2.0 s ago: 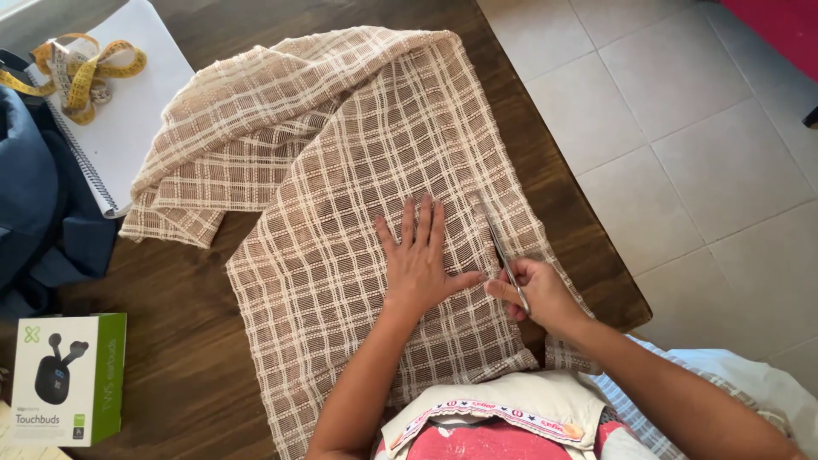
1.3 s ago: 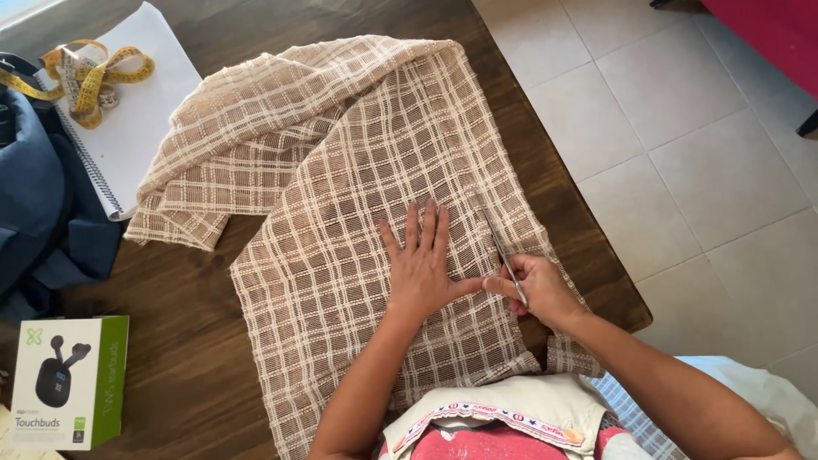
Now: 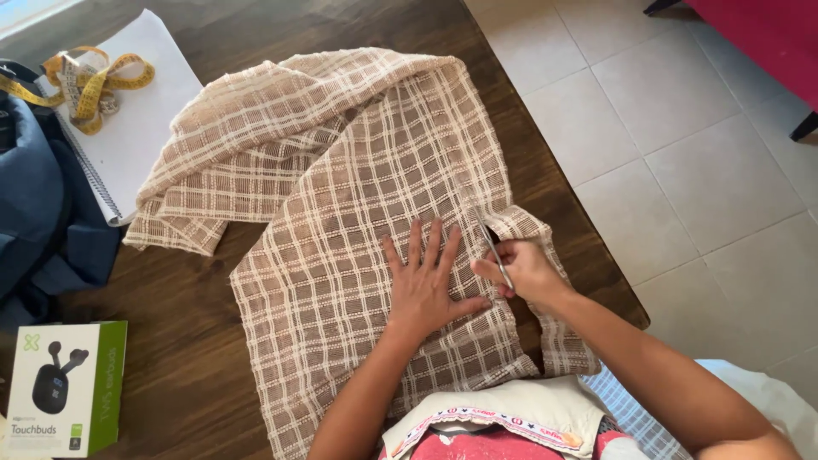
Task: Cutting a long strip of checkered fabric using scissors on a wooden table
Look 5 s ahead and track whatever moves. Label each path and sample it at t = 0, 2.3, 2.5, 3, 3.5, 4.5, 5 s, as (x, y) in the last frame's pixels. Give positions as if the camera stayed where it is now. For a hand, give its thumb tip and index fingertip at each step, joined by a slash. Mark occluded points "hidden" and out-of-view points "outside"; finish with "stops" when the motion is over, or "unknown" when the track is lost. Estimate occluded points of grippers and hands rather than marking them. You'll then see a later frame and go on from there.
brown checkered fabric: (368, 227) (373, 183) (372, 192) (384, 239) (384, 265) (387, 275) (385, 262)
metal scissors: (493, 250) (530, 305) (532, 303) (538, 324) (535, 322) (533, 325) (530, 317)
left hand: (494, 300)/(458, 226) (374, 43)/outside (417, 121)/(378, 86) (462, 249)/(432, 187) (507, 356)/(498, 344) (520, 407)/(533, 397) (514, 407)/(525, 400)
right hand: (469, 264)/(487, 266) (521, 347)/(543, 344) (523, 348)/(546, 347) (533, 365)/(544, 358) (541, 350)/(533, 354) (521, 363)/(534, 370) (516, 347)/(530, 348)

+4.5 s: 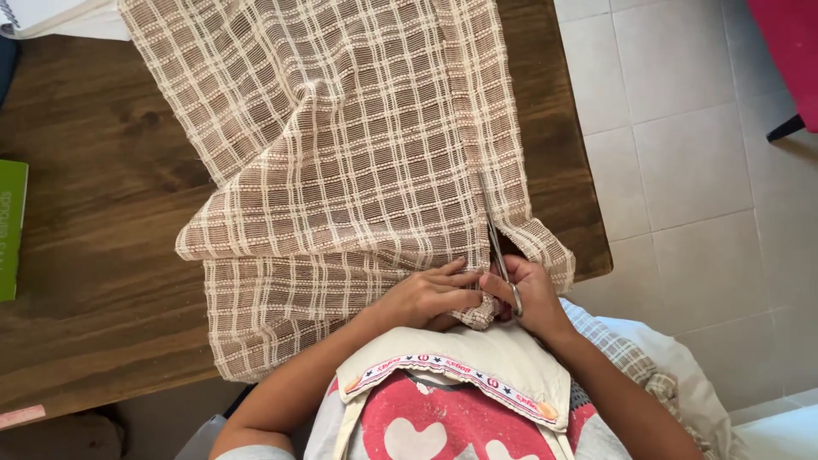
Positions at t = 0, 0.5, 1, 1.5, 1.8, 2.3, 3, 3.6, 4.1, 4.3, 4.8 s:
brown checkered fabric: (351, 160) (351, 144) (351, 142) (346, 142) (346, 139) (344, 140) stops
metal scissors: (496, 243) (494, 234) (491, 226) (489, 223) (487, 214) (489, 209) (486, 200) (484, 184) (480, 180) (477, 169) (476, 165)
left hand: (469, 313)/(484, 305) (463, 313)/(475, 307) (460, 313)/(473, 305) (456, 313)/(467, 305) (454, 316)/(465, 309) (455, 314)/(465, 309) (447, 324)/(466, 300) (487, 249)/(455, 159) (482, 250)/(458, 164) stops
right hand: (477, 277)/(488, 287) (475, 260)/(488, 265) (466, 248)/(482, 255) (465, 256)/(484, 258) (458, 226)/(478, 238) (464, 232)/(481, 243) (462, 227)/(480, 234) (461, 196)/(476, 198) (454, 204)/(471, 208) (452, 182)/(468, 190) (450, 188)/(468, 197)

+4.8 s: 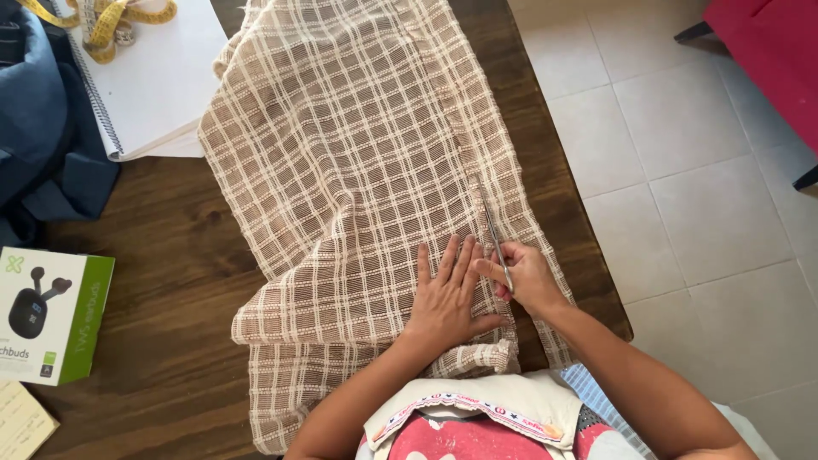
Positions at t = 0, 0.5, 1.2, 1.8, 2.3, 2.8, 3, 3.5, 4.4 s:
metal scissors: (495, 239) (495, 231) (492, 221) (492, 217) (486, 205) (486, 198) (486, 195) (484, 197) (486, 186)
left hand: (510, 324)/(478, 245) (509, 324)/(480, 245) (506, 326)/(480, 247) (502, 327)/(481, 250) (499, 326)/(481, 253) (462, 305)/(481, 258) (464, 307)/(481, 258) (471, 309)/(483, 263) (499, 266)/(478, 203)
right hand: (473, 261)/(490, 268) (476, 244)/(487, 248) (471, 241)/(483, 245) (471, 240)/(486, 243) (464, 219)/(476, 230) (463, 210)/(475, 218) (466, 202)/(471, 212) (463, 219)/(478, 225) (467, 195)/(481, 209)

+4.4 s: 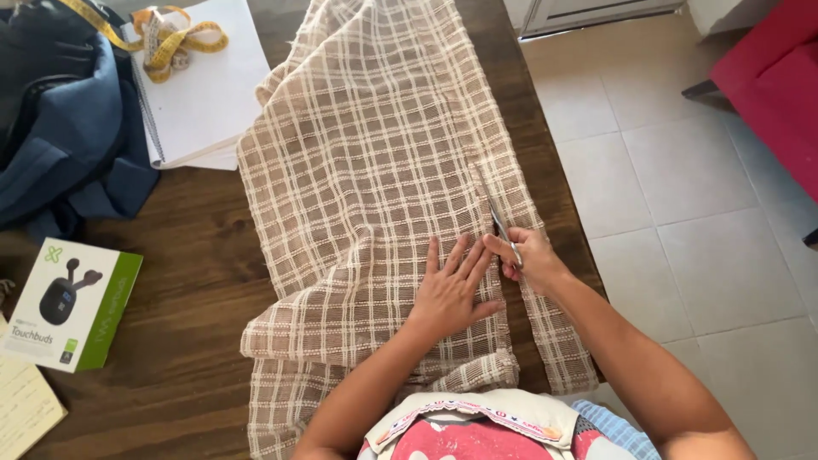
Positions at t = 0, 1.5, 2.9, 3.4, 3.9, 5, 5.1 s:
brown checkered fabric: (386, 244) (381, 242) (378, 235) (376, 238) (373, 234) stops
metal scissors: (501, 227) (489, 213) (486, 194) (481, 200) (479, 197) stops
left hand: (507, 306)/(492, 243) (502, 311)/(489, 252) (501, 318)/(489, 258) (470, 288)/(468, 278) (465, 191)/(462, 165) (462, 182)/(462, 174) (461, 182)/(463, 173)
right hand: (482, 234)/(495, 248) (466, 229)/(481, 237) (471, 196)/(472, 206) (460, 216)/(480, 229) (459, 219)/(469, 224) (454, 199)/(470, 219) (452, 200)/(469, 221)

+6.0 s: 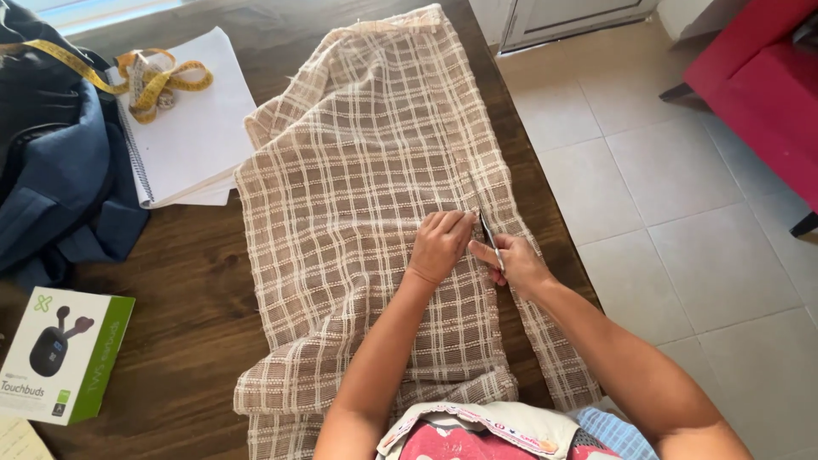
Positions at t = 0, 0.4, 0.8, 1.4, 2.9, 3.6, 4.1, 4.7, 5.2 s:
brown checkered fabric: (378, 273) (372, 258) (370, 259) (374, 261) (366, 249) (366, 253) (366, 250) (372, 255) (374, 253)
left hand: (472, 225)/(474, 218) (469, 228)/(470, 222) (469, 237)/(471, 230) (468, 254)/(473, 247) (463, 266)/(469, 260) (465, 276)/(470, 270) (429, 250)/(409, 190) (476, 236)/(452, 167) (481, 258)/(448, 178)
right hand: (467, 243)/(488, 260) (464, 255)/(482, 259) (464, 232)/(478, 253) (460, 252)/(475, 264) (463, 242)/(475, 258) (463, 234)/(476, 252) (466, 247)/(481, 257) (482, 261)/(486, 267) (478, 258)/(487, 269)

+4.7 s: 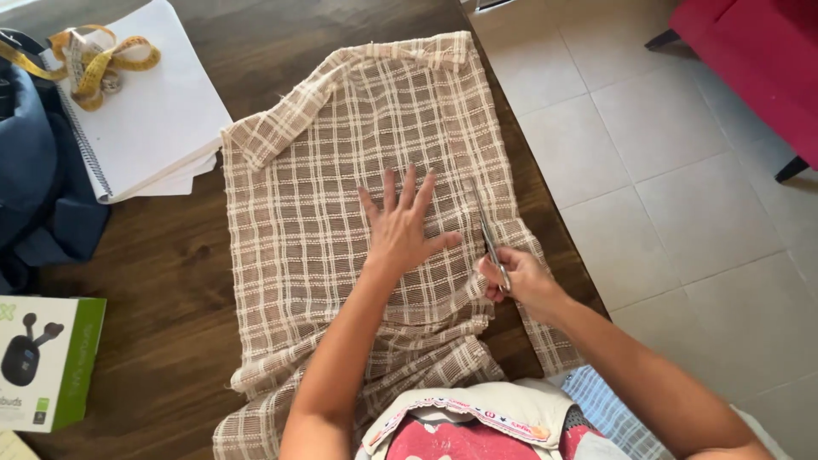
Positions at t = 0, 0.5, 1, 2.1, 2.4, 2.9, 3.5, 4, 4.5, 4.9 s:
metal scissors: (489, 243) (488, 239) (481, 231) (483, 219) (485, 219) (478, 211) (479, 206) (473, 192) (474, 207) (480, 220)
left hand: (467, 238)/(433, 170) (475, 260)/(431, 181) (474, 261)/(422, 180) (472, 260)/(423, 179) (472, 260)/(426, 180) (472, 260)/(425, 182) (471, 264)/(427, 185) (473, 268)/(431, 188) (469, 278)/(435, 195) (430, 208)/(391, 137)
right hand: (477, 262)/(482, 267) (472, 259)/(483, 269) (461, 254)/(479, 258) (462, 223)/(479, 242) (466, 225)/(481, 243) (457, 213)/(472, 228) (456, 218)/(474, 232) (457, 193)/(468, 215) (452, 217)/(472, 233) (466, 236)/(479, 246)

